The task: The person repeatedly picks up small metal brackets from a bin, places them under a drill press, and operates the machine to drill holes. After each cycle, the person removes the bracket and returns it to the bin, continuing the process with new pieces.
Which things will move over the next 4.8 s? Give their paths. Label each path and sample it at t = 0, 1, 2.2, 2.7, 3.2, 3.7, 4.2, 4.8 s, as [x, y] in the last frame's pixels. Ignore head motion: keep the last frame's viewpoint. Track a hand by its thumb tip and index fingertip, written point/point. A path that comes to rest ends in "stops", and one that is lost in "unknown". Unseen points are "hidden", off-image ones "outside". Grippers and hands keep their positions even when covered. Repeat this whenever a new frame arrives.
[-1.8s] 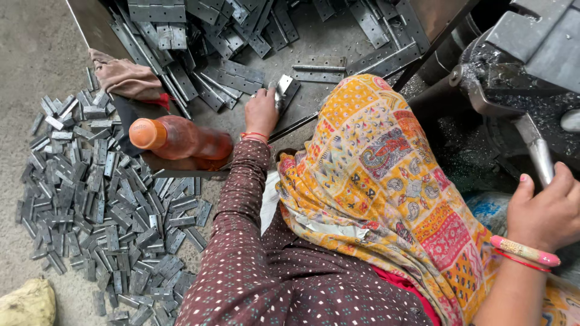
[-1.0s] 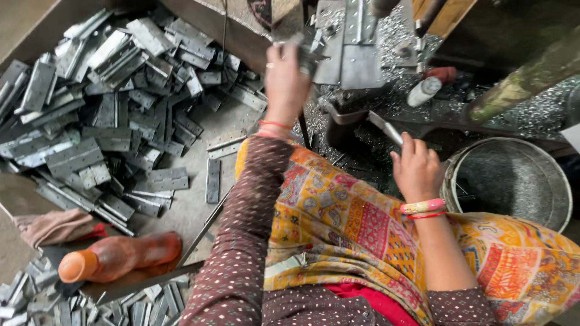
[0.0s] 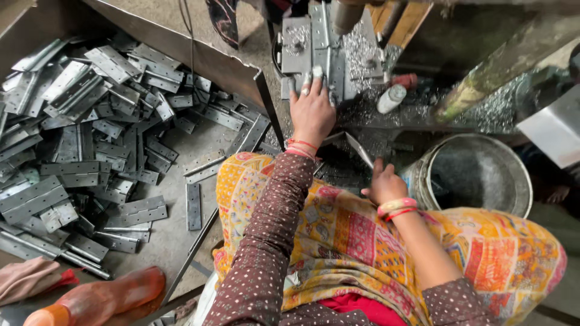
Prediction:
steel hinge: [328, 72] [334, 60] [332, 27] [343, 103] [316, 77] [332, 74] [328, 72] [331, 55]
metal drill press lever: [355, 147] [359, 150] [361, 143] [367, 137] [361, 135] [358, 133] [358, 140] [360, 136]
left hand: [330, 96]/[326, 85] [332, 84]/[330, 77] [328, 65]/[329, 72] [342, 125]/[341, 112] [322, 95]/[321, 84] [333, 104]/[326, 86] [328, 94]/[325, 87] [331, 83]/[329, 82]
right hand: [366, 185]/[384, 153] [365, 189]/[385, 156] [365, 192]/[384, 159] [370, 157]/[388, 130] [369, 157]/[388, 130] [372, 168]/[384, 143] [367, 179]/[385, 154] [367, 178]/[388, 155]

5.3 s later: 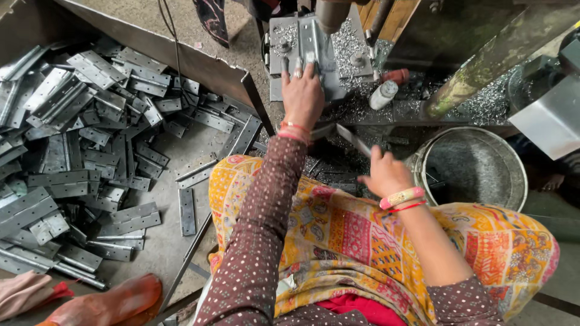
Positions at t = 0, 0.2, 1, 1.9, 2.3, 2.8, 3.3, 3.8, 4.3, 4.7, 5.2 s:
steel hinge: [188, 211] [188, 211] [188, 195] [196, 198] [198, 194] [199, 188] [194, 194] [200, 233] [198, 220] [194, 218] [333, 156]
metal drill press lever: [351, 138] [351, 148] [350, 126] [351, 125] [355, 124] [356, 122] [358, 123] [362, 123] [360, 121] [362, 121] [364, 138]
left hand: [314, 78]/[316, 79] [313, 68]/[312, 72] [191, 204]/[185, 200] [199, 212]/[189, 205] [198, 209]/[190, 201] [201, 202]/[197, 196] [193, 208]/[185, 197] [214, 246]/[201, 233] [211, 241]/[195, 234] [195, 230]/[193, 224] [299, 188]/[304, 166]
right hand: [361, 179]/[378, 149] [360, 188]/[375, 154] [381, 157]/[388, 139] [383, 156]/[390, 139] [385, 155]/[392, 139] [388, 154]/[395, 138] [389, 155]/[396, 138] [389, 153]/[399, 135] [390, 153]/[399, 135] [390, 155]/[399, 136] [381, 163]/[378, 144]

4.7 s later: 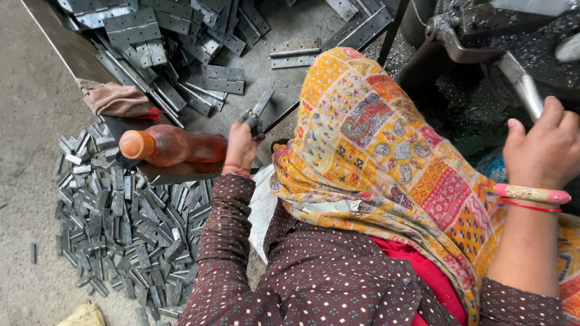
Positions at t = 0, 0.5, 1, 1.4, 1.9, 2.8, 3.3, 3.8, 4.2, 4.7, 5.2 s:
steel hinge: [260, 107] [463, 96] [512, 122] [495, 121] [491, 34] outside outside outside outside outside outside
metal drill press lever: [517, 74] [535, 90] [540, 83] [540, 83] [556, 94] [511, 76] [483, 97] [485, 97] [481, 99] [507, 82] [491, 92]
left hand: [255, 119]/[255, 114] [400, 120]/[416, 98] [470, 142]/[483, 117] [454, 129]/[468, 115] [461, 56]/[468, 47] [479, 32]/[475, 9] [480, 14]/outside [486, 4]/outside outside outside outside
right hand: [514, 134]/[548, 115] [523, 135]/[528, 110] [535, 124]/[538, 108] [529, 130]/[521, 121] [530, 124]/[534, 102] [491, 123]/[525, 103] [463, 147]/[495, 135] [457, 149]/[494, 126] [462, 146]/[498, 123] [477, 131]/[521, 117] [455, 150]/[502, 127]

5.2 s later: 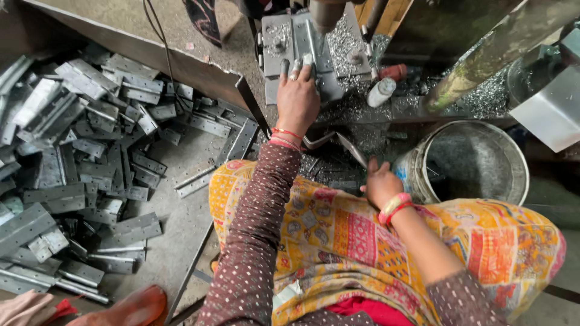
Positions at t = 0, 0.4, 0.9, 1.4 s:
steel hinge: [311, 45] [310, 53] [305, 46] [307, 61]
left hand: [313, 89]/[313, 85] [311, 89]/[311, 84] [303, 79]/[304, 79] [310, 95]/[309, 92]
right hand: [358, 191]/[376, 161] [355, 187]/[374, 156] [360, 187]/[377, 157] [358, 173]/[374, 143]

